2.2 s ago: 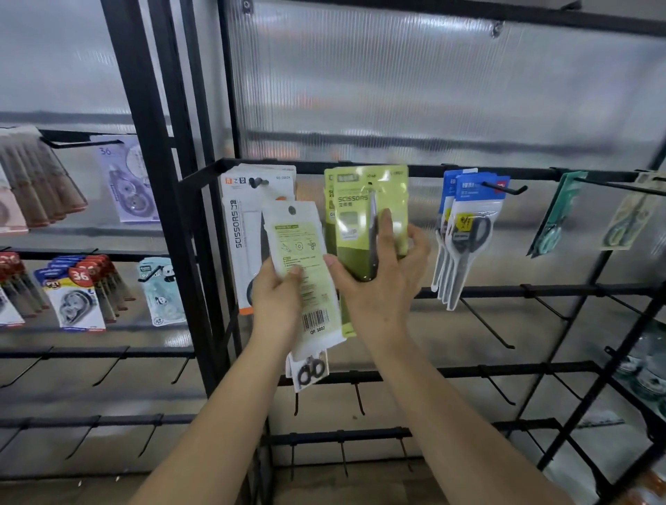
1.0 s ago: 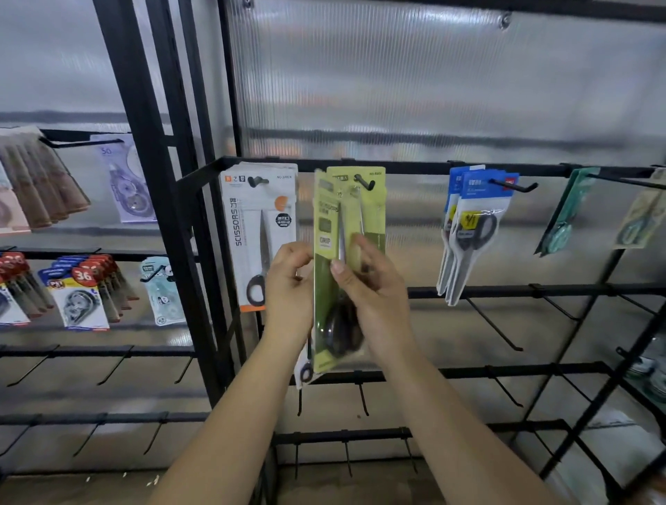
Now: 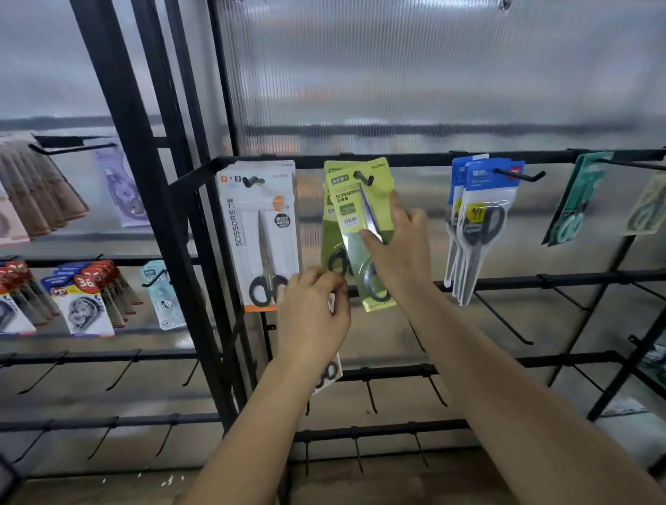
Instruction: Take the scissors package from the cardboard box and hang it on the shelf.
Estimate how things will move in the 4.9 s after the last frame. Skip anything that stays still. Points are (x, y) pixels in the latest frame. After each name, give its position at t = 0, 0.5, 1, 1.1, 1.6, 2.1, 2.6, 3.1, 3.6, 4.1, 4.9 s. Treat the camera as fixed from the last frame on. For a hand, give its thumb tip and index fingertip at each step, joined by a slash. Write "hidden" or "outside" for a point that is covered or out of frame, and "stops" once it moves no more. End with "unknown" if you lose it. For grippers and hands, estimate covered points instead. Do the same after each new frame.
lime green scissors package: (370, 234) (358, 226) stops
lime green scissors package: hidden hidden hidden hidden hidden hidden hidden outside outside outside (533, 431)
left hand: (341, 288)/(346, 289) (429, 354)/(431, 355) outside outside outside outside outside outside outside outside outside/(558, 491)
right hand: (365, 224)/(397, 180) (457, 342)/(455, 322) outside outside outside outside outside outside outside outside outside

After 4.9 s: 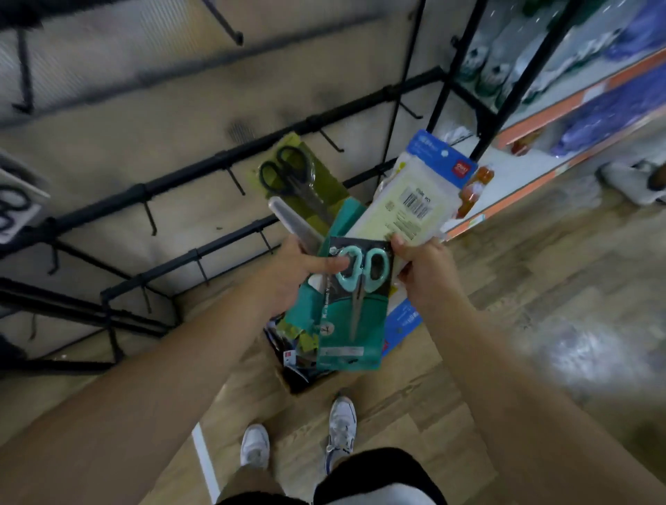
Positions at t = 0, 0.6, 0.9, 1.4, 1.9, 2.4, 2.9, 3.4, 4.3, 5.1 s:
teal scissors package: (354, 304) (337, 262) (266, 209) (191, 143) (181, 122) (164, 108) (189, 144) hidden outside outside
lime green scissors package: (393, 224) (392, 75) outside outside outside outside outside outside outside outside
blue package of red scissors: (435, 175) outside outside hidden hidden hidden hidden hidden hidden hidden
teal scissors package: (317, 276) (263, 222) (156, 211) (22, 194) (36, 196) (46, 204) (29, 229) (57, 239) (64, 147) outside
lime green scissors package: (302, 187) outside outside hidden hidden hidden hidden hidden hidden hidden
blue package of black scissors: (395, 312) (163, 82) hidden hidden hidden hidden hidden (46, 123) hidden outside
left hand: (353, 263)/(336, 239) (313, 175)/(273, 100) (173, 46)/outside unknown
right hand: (388, 237)/(393, 227) (378, 116)/(380, 92) outside outside outside outside outside unknown

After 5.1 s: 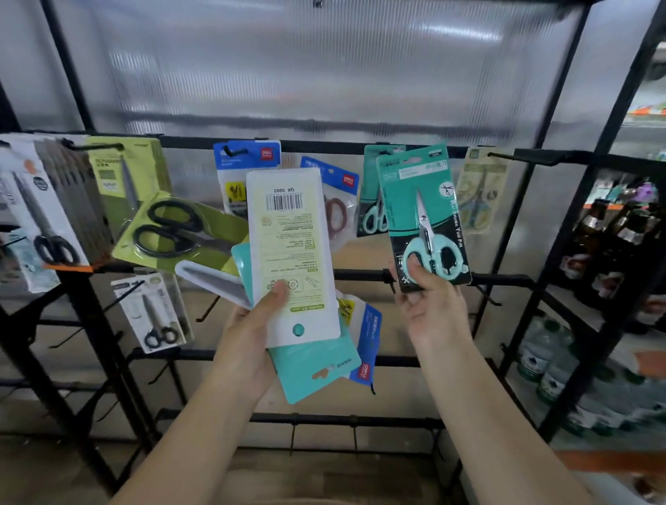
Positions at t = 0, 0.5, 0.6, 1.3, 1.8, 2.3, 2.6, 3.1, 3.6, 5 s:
teal scissors package: (424, 217) (419, 210) (420, 211) (396, 193) (384, 193) stops
lime green scissors package: (292, 257) (288, 259) (290, 261) (291, 256) (293, 273) (300, 279) (250, 287) (188, 239) (128, 269) (117, 207)
blue package of red scissors: (335, 208) (333, 213) (334, 214) (331, 211) (334, 222) (306, 200) (281, 230) (99, 244) (43, 236) (19, 238)
teal scissors package: (310, 359) (307, 362) (306, 361) (305, 349) (296, 365) (289, 376) (234, 388) (66, 344) (24, 331) (11, 330)
lime green scissors package: (189, 237) (187, 240) (189, 239) (192, 231) (197, 245) (182, 265) (116, 276) outside outside outside
blue package of black scissors: (354, 325) (350, 329) (350, 329) (347, 323) (340, 346) (240, 352) (177, 363) outside outside outside
left hand: (292, 287)/(296, 266) (287, 288)/(288, 274) (288, 289)/(290, 272) (289, 283)/(290, 269) (288, 298)/(292, 282) (258, 310)/(274, 301) (195, 323)/(205, 305) (25, 317)/(42, 305) outside/(4, 290) outside
right hand: (400, 261)/(411, 253) (396, 253)/(415, 244) (399, 252)/(417, 244) (377, 218)/(378, 225) (294, 287)/(305, 279) (305, 293)/(311, 279) (251, 299)/(256, 286) (171, 260)/(169, 245) (106, 250)/(71, 228) (83, 235)/(86, 226)

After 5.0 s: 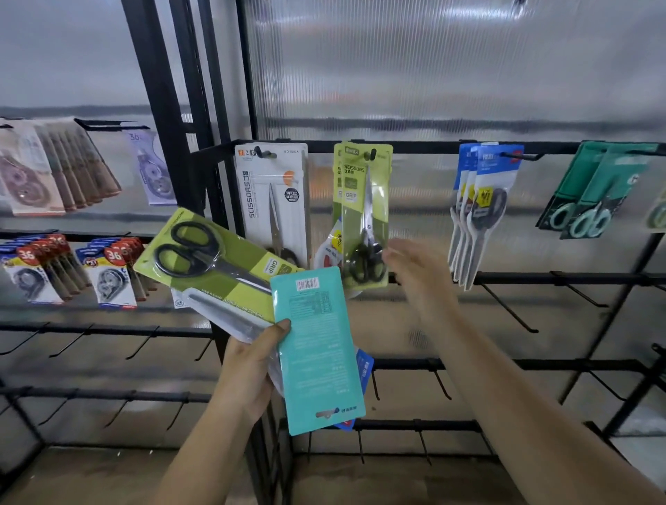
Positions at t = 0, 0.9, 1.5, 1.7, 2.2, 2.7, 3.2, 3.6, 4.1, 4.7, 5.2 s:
lime green scissors package: (365, 216) (360, 201) stops
blue package of red scissors: (331, 252) (347, 272) (482, 236) (535, 232) (522, 227) (492, 204) stops
teal scissors package: (317, 350) (299, 384) (411, 324) (427, 324) (451, 318) (433, 319) (454, 303) (449, 262) (469, 288) outside outside
lime green scissors package: (219, 269) (195, 284) (312, 246) (335, 252) (376, 243) (349, 249) (354, 255) (370, 258) (385, 274) (507, 259) (533, 257)
blue package of black scissors: (268, 352) (245, 383) (364, 328) (389, 331) (420, 322) (401, 324) (422, 351) (429, 355) (438, 372) (552, 355) (580, 350)
left hand: (289, 324)/(298, 310) (278, 365)/(278, 326) (384, 299)/(386, 279) (405, 297)/(398, 278) (458, 293)/(426, 278) (412, 296)/(413, 280) (409, 301)/(408, 288) (425, 306)/(412, 294) (441, 320)/(423, 314) (551, 312)/(548, 299) (578, 307)/(571, 298)
right hand: (380, 247)/(374, 238) (341, 283)/(330, 283) (509, 218)/(495, 215) (569, 197)/(572, 199) (537, 171)/(539, 180) (511, 196)/(521, 195) (469, 300)/(468, 287) (485, 264)/(481, 250) (497, 294)/(491, 277) outside outside

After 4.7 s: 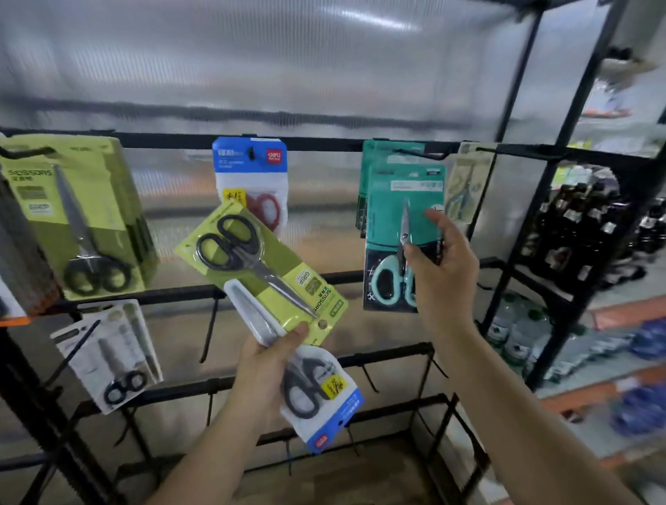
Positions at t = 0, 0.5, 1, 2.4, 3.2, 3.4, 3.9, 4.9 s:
teal scissors package: (404, 237) (440, 221) (402, 198) (391, 195) stops
lime green scissors package: (262, 273) (295, 267) (300, 255) (358, 288) (63, 251) (32, 250) (88, 222) (70, 218)
blue package of black scissors: (302, 377) (333, 364) (337, 355) (322, 386) (23, 417) outside outside (170, 295)
left hand: (305, 328)/(307, 313) (339, 317)/(338, 307) (347, 308)/(343, 290) (314, 328)/(324, 332) (7, 337)/(15, 349) outside outside (38, 316)/(35, 321)
right hand: (404, 242)/(420, 209) (444, 218)/(468, 178) (408, 220)/(419, 184) (392, 292)/(387, 295) (71, 223)/(49, 208) (40, 202)/(10, 196) (103, 218)/(131, 207) (188, 252)/(203, 253)

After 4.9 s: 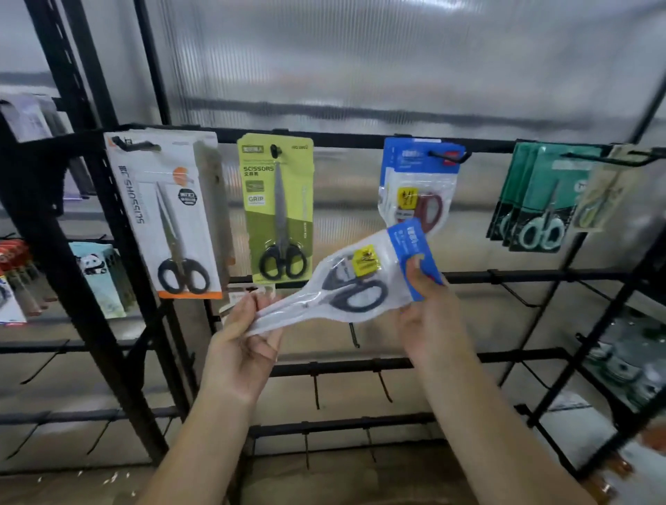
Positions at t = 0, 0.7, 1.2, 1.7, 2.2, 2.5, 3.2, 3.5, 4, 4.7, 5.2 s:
blue package of black scissors: (354, 283) (449, 227) (423, 221) (421, 217) hidden hidden hidden hidden hidden hidden hidden
left hand: (261, 293)/(262, 297) (341, 320)/(350, 325) (353, 322)/(363, 330) (368, 364)/(376, 360) (404, 499)/(402, 491) outside outside outside outside outside (477, 503)/(422, 463)
right hand: (404, 247)/(386, 248) (470, 151)/(486, 166) (447, 154)/(453, 166) (433, 326)/(436, 308) outside outside outside outside outside outside outside

